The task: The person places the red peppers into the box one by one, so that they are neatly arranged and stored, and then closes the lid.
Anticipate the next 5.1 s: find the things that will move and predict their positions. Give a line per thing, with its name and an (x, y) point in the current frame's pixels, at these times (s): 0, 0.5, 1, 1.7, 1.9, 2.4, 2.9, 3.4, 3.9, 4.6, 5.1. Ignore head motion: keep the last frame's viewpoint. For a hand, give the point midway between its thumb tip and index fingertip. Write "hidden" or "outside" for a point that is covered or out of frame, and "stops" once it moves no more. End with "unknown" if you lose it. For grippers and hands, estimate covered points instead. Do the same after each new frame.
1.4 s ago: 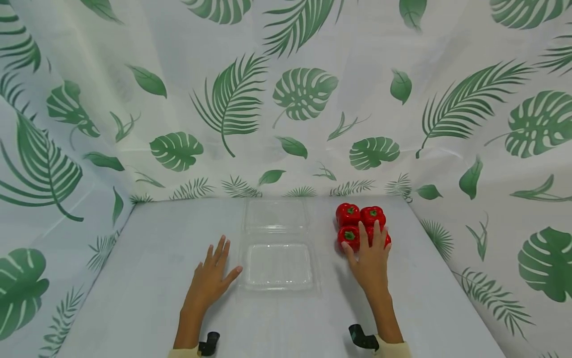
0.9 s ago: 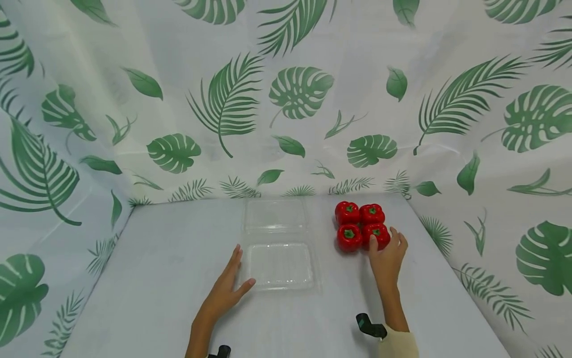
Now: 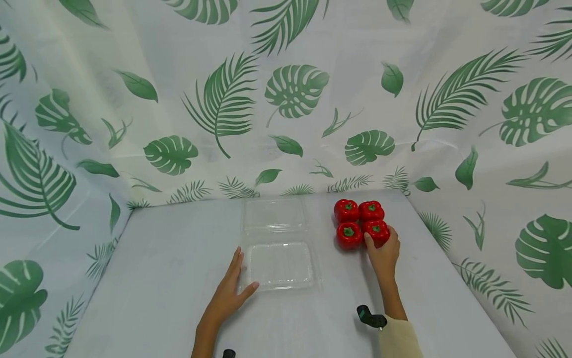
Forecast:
red bell pepper: (376, 233) (382, 237) (386, 239) (389, 227) (381, 222) (349, 221) (316, 225) (291, 237) (278, 245) (265, 245) (262, 247)
right hand: (387, 230) (392, 235) (398, 236) (399, 224) (388, 220) (358, 221) (327, 225) (299, 235) (286, 242) (273, 242) (272, 243)

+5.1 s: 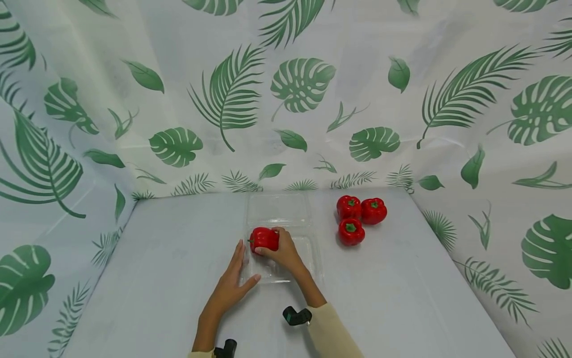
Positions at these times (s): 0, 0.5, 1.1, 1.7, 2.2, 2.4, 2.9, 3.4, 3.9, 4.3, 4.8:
right hand: (275, 237) (275, 238) (275, 238) (275, 239) (276, 239) (276, 239) (276, 239) (277, 239) (281, 239) (294, 229) (329, 212)

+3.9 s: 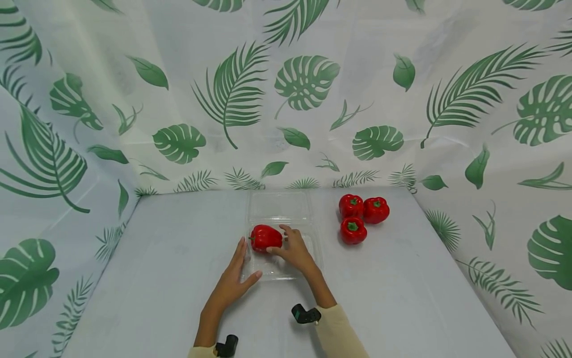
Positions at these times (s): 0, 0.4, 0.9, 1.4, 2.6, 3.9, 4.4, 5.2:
red bell pepper: (353, 231) (353, 231) (353, 231) (353, 231) (354, 230) (355, 229) (348, 229) (328, 221)
right hand: (283, 237) (296, 227) (332, 210) (361, 215) (362, 229) (363, 227) (360, 222) (340, 220)

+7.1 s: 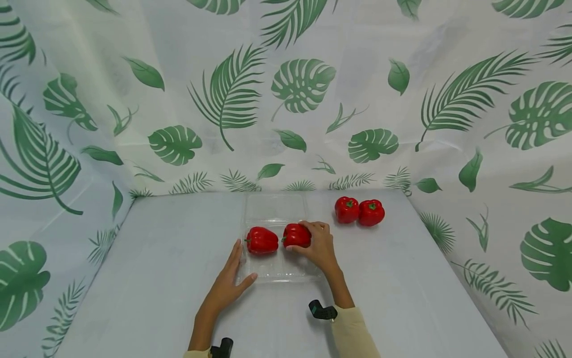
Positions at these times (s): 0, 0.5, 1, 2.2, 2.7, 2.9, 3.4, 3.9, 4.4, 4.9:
right hand: (304, 233) (304, 235) (304, 236) (304, 237) (304, 236) (307, 234) (319, 227) (367, 217) (377, 215) (383, 213)

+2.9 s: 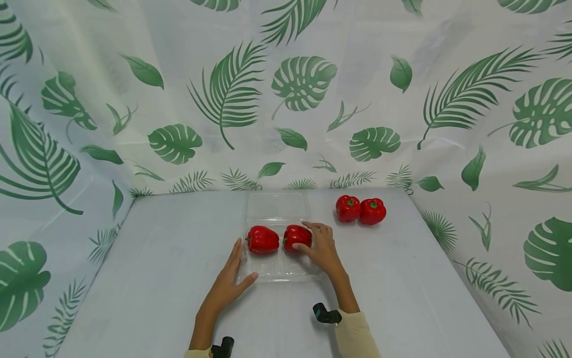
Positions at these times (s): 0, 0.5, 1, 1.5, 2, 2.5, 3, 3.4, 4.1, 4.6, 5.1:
red bell pepper: (373, 211) (373, 211) (373, 211) (373, 211) (376, 212) (382, 216) (380, 216) (377, 217) (365, 217) (345, 219) (321, 225)
right hand: (308, 233) (320, 226) (368, 216) (378, 214) (385, 212) (393, 215) (393, 215) (388, 215) (376, 211) (356, 215) (333, 222)

